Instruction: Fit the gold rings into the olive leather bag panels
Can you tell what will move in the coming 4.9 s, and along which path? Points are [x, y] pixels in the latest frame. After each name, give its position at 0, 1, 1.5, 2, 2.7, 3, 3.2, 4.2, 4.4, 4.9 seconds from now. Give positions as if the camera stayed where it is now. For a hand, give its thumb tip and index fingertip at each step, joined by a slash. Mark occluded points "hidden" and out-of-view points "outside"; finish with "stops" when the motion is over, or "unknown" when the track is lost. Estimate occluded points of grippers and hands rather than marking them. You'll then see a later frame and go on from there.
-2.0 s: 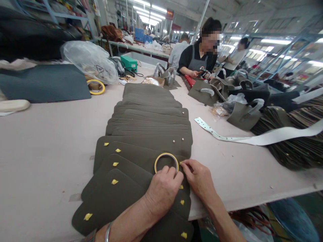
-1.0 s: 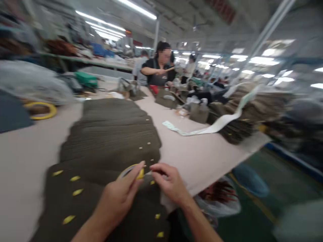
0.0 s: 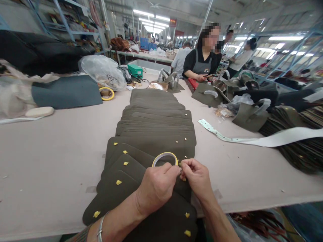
yellow tape roll: [165, 164] [159, 156] [156, 155] [160, 158] [162, 163] [162, 157] [163, 158] [162, 159] [161, 157] [167, 161]
left hand: [175, 172]/[175, 177] [169, 167]/[169, 170] [168, 164]/[168, 167] [171, 168]/[176, 156] [172, 172]/[173, 177] [173, 171]/[173, 174] [172, 172]/[172, 173] [172, 172]/[172, 174] [171, 168]/[172, 171] [176, 170]/[182, 156]
right hand: [182, 164]/[181, 168] [180, 162]/[178, 163] [178, 163]/[175, 166] [181, 169]/[177, 163] [180, 174]/[177, 177] [183, 160]/[182, 162] [181, 159]/[180, 161] [179, 159]/[178, 161] [178, 162]/[178, 167] [189, 167]/[186, 164]

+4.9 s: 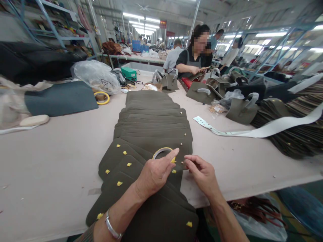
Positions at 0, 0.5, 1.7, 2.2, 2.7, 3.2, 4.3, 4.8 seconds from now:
left hand: [173, 165]/[177, 151] [176, 172]/[181, 168] [173, 171]/[172, 173] [172, 167]/[172, 168] [171, 164]/[175, 164] [176, 167]/[180, 156] [174, 168]/[173, 170] [173, 169]/[173, 171]
right hand: [186, 161]/[182, 160] [184, 171]/[179, 174] [182, 162]/[181, 163] [183, 163]/[181, 166] [183, 170]/[182, 175] [183, 166]/[177, 165] [181, 157]/[180, 160] [184, 158]/[183, 160]

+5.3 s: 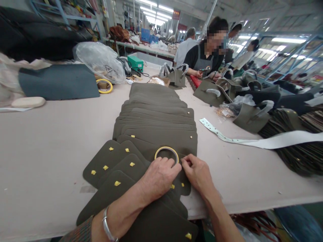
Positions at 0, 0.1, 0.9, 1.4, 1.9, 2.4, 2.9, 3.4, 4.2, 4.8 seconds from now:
yellow tape roll: [167, 158] [167, 158] [179, 158] [183, 153] [177, 150] [176, 151] [176, 151] [173, 146] [174, 152] [175, 152]
left hand: [173, 171]/[176, 172] [176, 170]/[177, 172] [187, 169]/[192, 163] [193, 161]/[190, 166] [186, 165]/[184, 166] [185, 164]/[184, 166] [184, 166]/[183, 167] [183, 158]/[187, 153] [184, 164]/[183, 168] [184, 166]/[182, 167]
right hand: [184, 161]/[183, 165] [185, 165]/[184, 171] [193, 169]/[189, 170] [197, 156]/[195, 160] [194, 158]/[192, 160] [193, 160]/[191, 157] [192, 160]/[190, 163] [191, 170]/[190, 176] [192, 166]/[188, 168] [193, 155]/[191, 158]

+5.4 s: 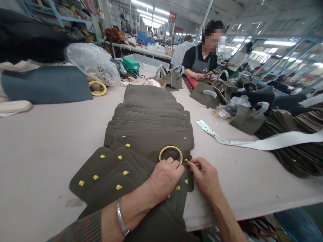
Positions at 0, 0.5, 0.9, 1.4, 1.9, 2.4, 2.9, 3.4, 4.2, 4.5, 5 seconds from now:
yellow tape roll: [171, 157] [170, 157] [168, 147] [169, 155] [169, 153] [168, 148] [167, 145] stops
left hand: [180, 172]/[178, 174] [179, 171]/[179, 172] [177, 159]/[181, 158] [179, 165]/[184, 152] [180, 164]/[179, 166] [179, 160]/[178, 161] [176, 160]/[174, 161] stops
right hand: [189, 162]/[189, 162] [187, 159]/[185, 161] [185, 172]/[182, 176] [187, 166]/[182, 160] [187, 165]/[184, 165] [188, 157]/[187, 158] [187, 161]/[184, 163] [188, 160]/[188, 158] [187, 162]/[187, 166] [188, 163]/[188, 169] [187, 162]/[188, 159]

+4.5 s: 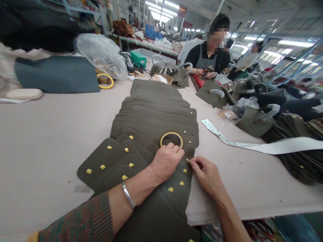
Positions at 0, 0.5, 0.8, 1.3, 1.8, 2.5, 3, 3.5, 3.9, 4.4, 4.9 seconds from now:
yellow tape roll: [172, 142] [171, 141] [171, 142] [170, 140] [173, 145] [174, 147] [176, 148] [174, 149] [173, 149] [173, 149] [169, 141]
left hand: [180, 156]/[179, 157] [181, 156]/[179, 157] [181, 156]/[179, 158] [179, 153]/[179, 155] [181, 158]/[185, 156] [182, 160]/[185, 162] [185, 162]/[183, 166] [182, 164]/[181, 165] [181, 164]/[181, 165] [181, 162]/[181, 164] [178, 153]/[180, 154]
right hand: [192, 161]/[192, 167] [191, 160]/[192, 157] [191, 163]/[189, 165] [188, 160]/[186, 163] [191, 165]/[188, 166] [191, 162]/[186, 164] [193, 156]/[192, 161] [192, 159]/[189, 162] [191, 159]/[189, 155] [191, 160]/[188, 161] [186, 166]/[184, 172]

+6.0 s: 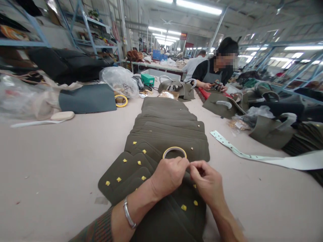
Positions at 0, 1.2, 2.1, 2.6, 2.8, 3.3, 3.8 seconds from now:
yellow tape roll: [175, 157] [173, 153] [171, 150] [174, 154] [174, 154] [169, 152] [172, 153]
left hand: [187, 167]/[187, 171] [182, 167]/[182, 168] [181, 163]/[185, 162] [184, 167]/[187, 159] [183, 168]/[185, 166] [181, 163]/[181, 166] [181, 165]/[180, 167]
right hand: [192, 165]/[191, 167] [194, 170]/[192, 170] [194, 167]/[191, 170] [189, 167]/[184, 167] [188, 167]/[186, 168] [183, 159]/[184, 164] [190, 154]/[189, 155]

